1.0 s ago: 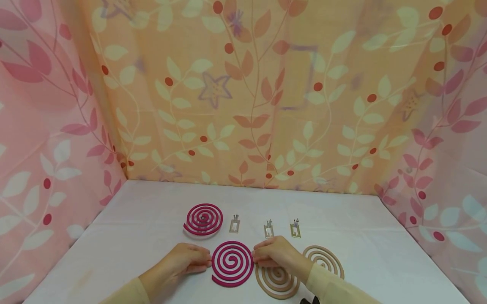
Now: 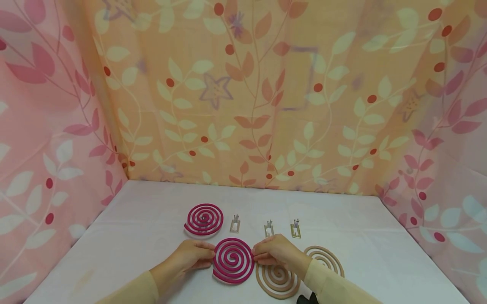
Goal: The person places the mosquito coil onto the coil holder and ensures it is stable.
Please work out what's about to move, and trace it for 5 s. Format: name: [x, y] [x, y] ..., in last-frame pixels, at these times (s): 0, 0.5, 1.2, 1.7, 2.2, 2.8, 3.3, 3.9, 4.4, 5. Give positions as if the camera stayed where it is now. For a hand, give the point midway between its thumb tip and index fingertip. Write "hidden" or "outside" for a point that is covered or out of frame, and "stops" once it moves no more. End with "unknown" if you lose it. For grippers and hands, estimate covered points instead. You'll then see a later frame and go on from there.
magenta mosquito coil: [234, 260] [233, 260] [237, 254] [242, 250] [251, 243] [260, 240] [262, 242] [262, 243] stops
left hand: [215, 253] [215, 251] [218, 245] [223, 242] [223, 238] [231, 238] [233, 235] [234, 237] [237, 239] [237, 239]
right hand: [251, 252] [252, 252] [252, 251] [258, 248] [267, 243] [276, 242] [278, 243] [278, 245] [280, 244] [282, 244]

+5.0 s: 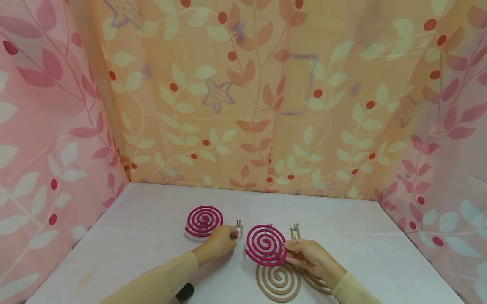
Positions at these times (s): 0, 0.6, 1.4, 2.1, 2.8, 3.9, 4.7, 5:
magenta mosquito coil: [266, 245] [262, 240] [254, 238] [247, 231] [242, 222] stops
left hand: [237, 242] [237, 235] [235, 235] [229, 228] [224, 219] stops
right hand: [282, 246] [278, 242] [269, 239] [262, 231] [257, 222] stops

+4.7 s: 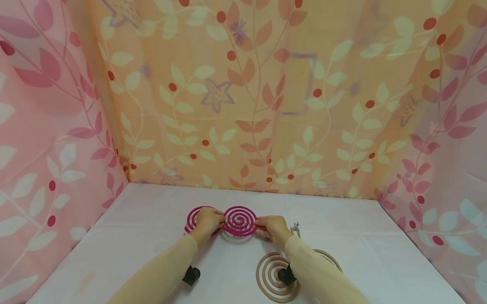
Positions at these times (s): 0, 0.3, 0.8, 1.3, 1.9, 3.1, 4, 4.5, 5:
left hand: [224, 219] [225, 219] [224, 218] [224, 219] [225, 221] [221, 218] [225, 226] [229, 233] [238, 236]
right hand: [254, 222] [254, 223] [254, 221] [255, 222] [255, 224] [256, 225] [275, 223] [286, 232] [296, 243]

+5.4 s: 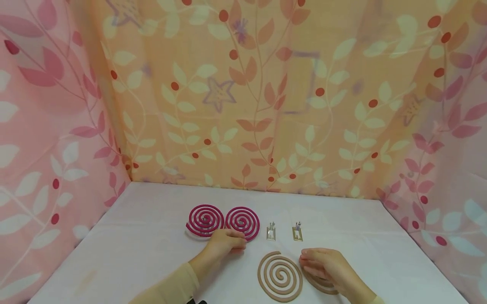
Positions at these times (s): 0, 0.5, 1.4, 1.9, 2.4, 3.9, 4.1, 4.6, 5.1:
tan mosquito coil: [280, 277] [280, 277] [280, 277] [280, 277] [279, 277] [272, 264] [272, 260] [271, 251] [267, 237]
left hand: [245, 242] [250, 248] [258, 256] [260, 259] [261, 262] [254, 255] [254, 251] [251, 245] [248, 237]
right hand: [301, 256] [305, 272] [303, 282] [302, 281] [302, 281] [288, 276] [285, 270] [283, 258] [283, 246]

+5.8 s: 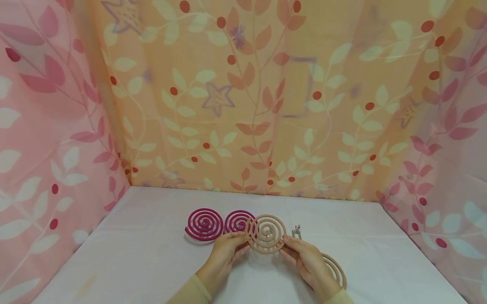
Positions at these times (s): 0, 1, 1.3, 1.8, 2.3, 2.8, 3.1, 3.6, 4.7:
tan mosquito coil: [267, 234] [265, 246] [264, 253] [263, 256] [264, 259] [264, 243] [264, 241] [264, 238] [271, 238]
right hand: [283, 240] [283, 244] [282, 247] [280, 249] [279, 248] [279, 249] [279, 250] [276, 247] [287, 239]

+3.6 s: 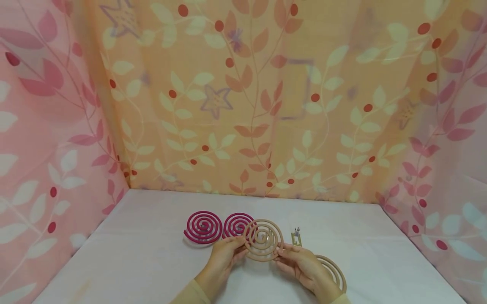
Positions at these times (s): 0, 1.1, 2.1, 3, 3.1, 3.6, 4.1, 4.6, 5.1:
tan mosquito coil: [263, 240] [270, 240] [271, 239] [271, 230] stops
left hand: [245, 240] [247, 234] [252, 234] [253, 229] [253, 228] [254, 230] stops
right hand: [275, 250] [286, 241] [286, 234] [287, 234] stops

